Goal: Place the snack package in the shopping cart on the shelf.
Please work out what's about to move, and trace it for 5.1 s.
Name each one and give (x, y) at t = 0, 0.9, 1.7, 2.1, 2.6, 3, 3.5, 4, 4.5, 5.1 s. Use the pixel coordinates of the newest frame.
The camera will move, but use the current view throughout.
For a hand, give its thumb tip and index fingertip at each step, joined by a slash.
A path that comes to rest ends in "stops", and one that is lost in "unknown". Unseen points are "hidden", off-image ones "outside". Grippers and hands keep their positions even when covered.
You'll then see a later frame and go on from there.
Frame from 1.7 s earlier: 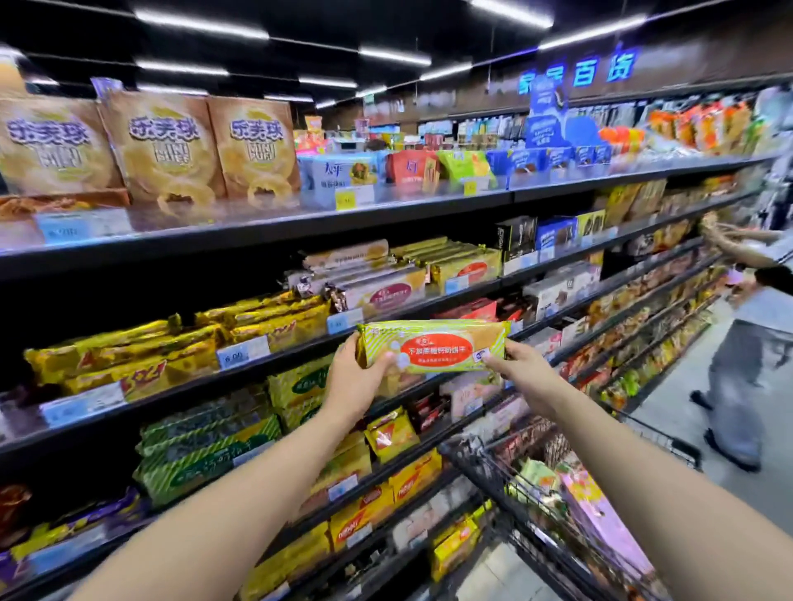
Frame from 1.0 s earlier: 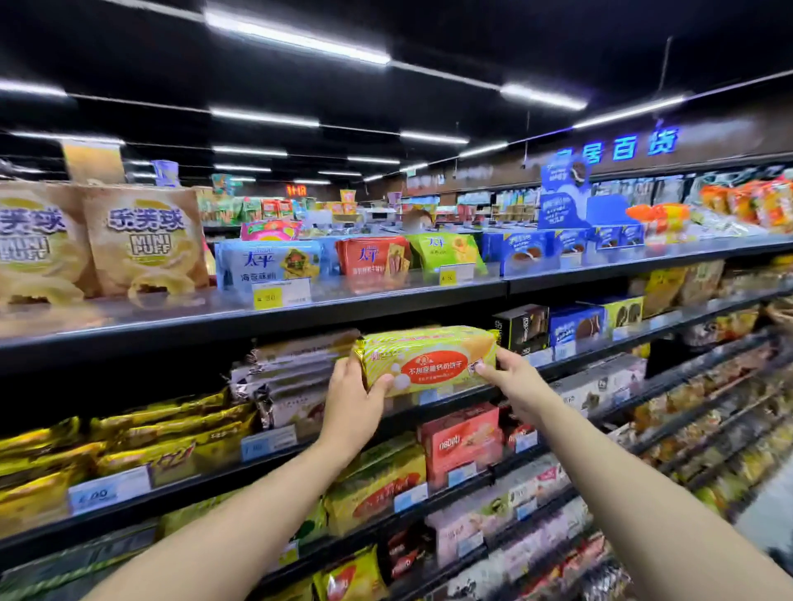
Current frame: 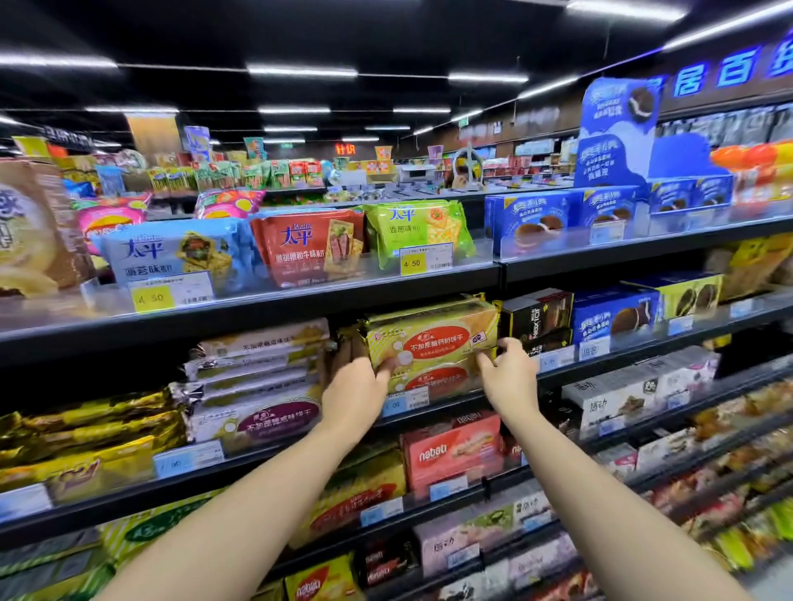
left hand: (391, 358)/(369, 366) (164, 558)/(174, 519) unknown
right hand: (482, 352)/(499, 344) (255, 519)/(259, 527) unknown

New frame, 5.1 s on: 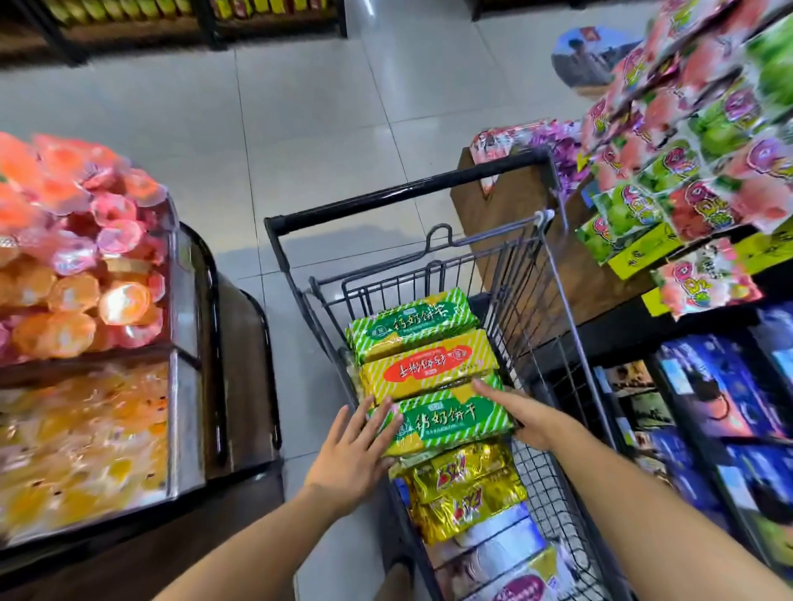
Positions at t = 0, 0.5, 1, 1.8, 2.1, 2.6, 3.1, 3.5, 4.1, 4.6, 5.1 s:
green striped biscuit pack: (444, 419) (474, 443) outside hidden hidden hidden hidden hidden hidden hidden hidden
left hand: (390, 457)/(392, 416) (409, 436)/(396, 401) outside unknown
right hand: (472, 384)/(486, 381) (510, 442)/(523, 414) outside unknown

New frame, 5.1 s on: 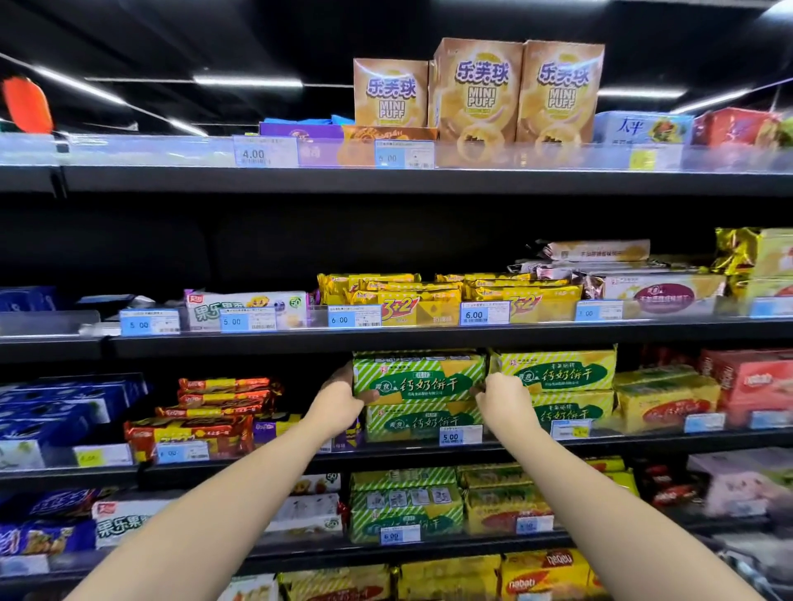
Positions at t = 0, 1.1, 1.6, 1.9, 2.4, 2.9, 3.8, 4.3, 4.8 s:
left hand: (378, 390)/(351, 362) (313, 593)/(306, 552) outside unknown
right hand: (483, 391)/(489, 401) (412, 567)/(417, 530) outside outside outside unknown

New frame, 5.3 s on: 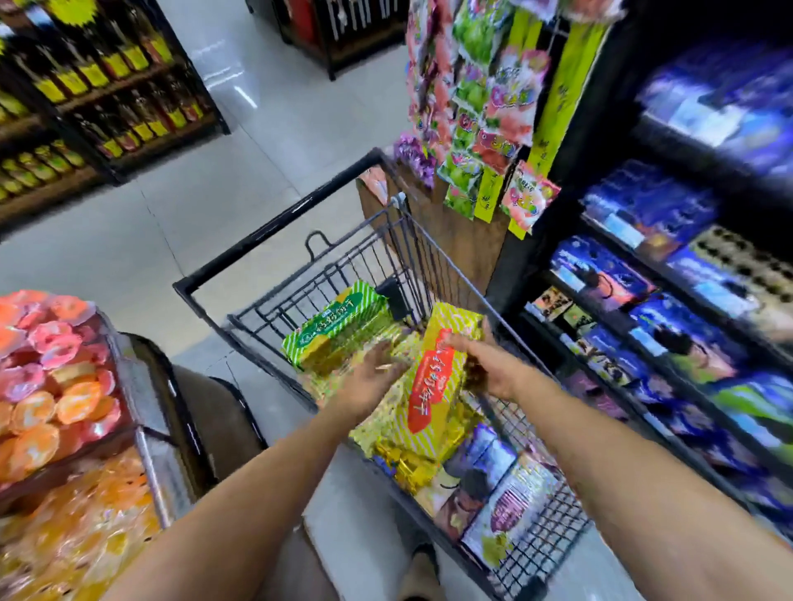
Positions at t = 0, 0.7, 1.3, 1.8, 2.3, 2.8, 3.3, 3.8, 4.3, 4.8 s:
yellow striped biscuit pack with red label: (435, 379) outside outside hidden hidden hidden hidden hidden hidden hidden
left hand: (407, 363)/(394, 350) outside outside unknown
right hand: (436, 341)/(457, 328) outside unknown

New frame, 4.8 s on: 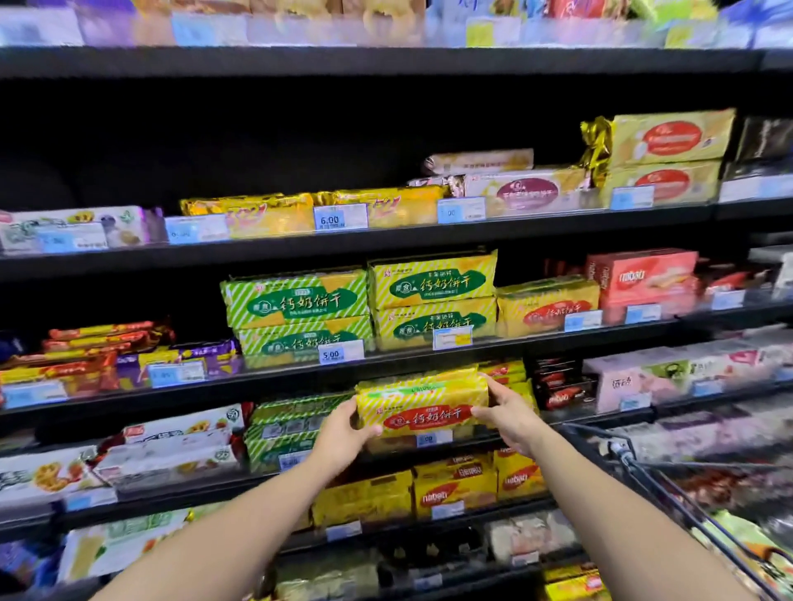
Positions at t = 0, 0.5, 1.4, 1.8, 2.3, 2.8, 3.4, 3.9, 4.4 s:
left hand: (384, 428)/(368, 403) (379, 416)/(361, 417) (398, 438)/(389, 439) (375, 541)/(363, 522) outside unknown
right hand: (472, 415)/(476, 376) (462, 400)/(463, 395) (477, 434)/(478, 433) (472, 515)/(468, 483) outside outside unknown

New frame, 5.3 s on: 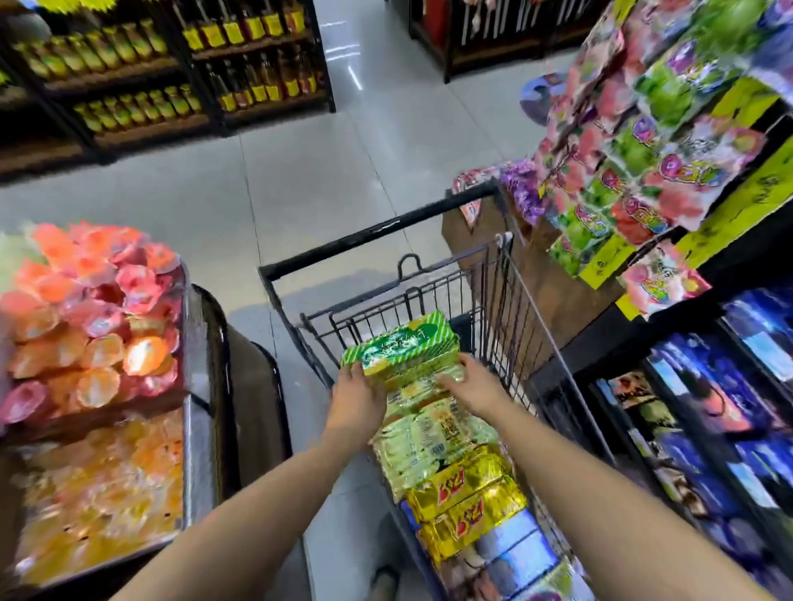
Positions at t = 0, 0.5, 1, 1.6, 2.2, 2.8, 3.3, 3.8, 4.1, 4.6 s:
green striped biscuit pack: (400, 347) (401, 350) (438, 368) (685, 491) outside hidden hidden hidden hidden hidden
left hand: (381, 383)/(359, 362) (356, 364)/(339, 373) (384, 365)/(366, 372) (638, 471)/(602, 441) outside unknown
right hand: (435, 376)/(458, 353) (428, 321)/(452, 325) (474, 362)/(493, 356) outside/(784, 577) unknown

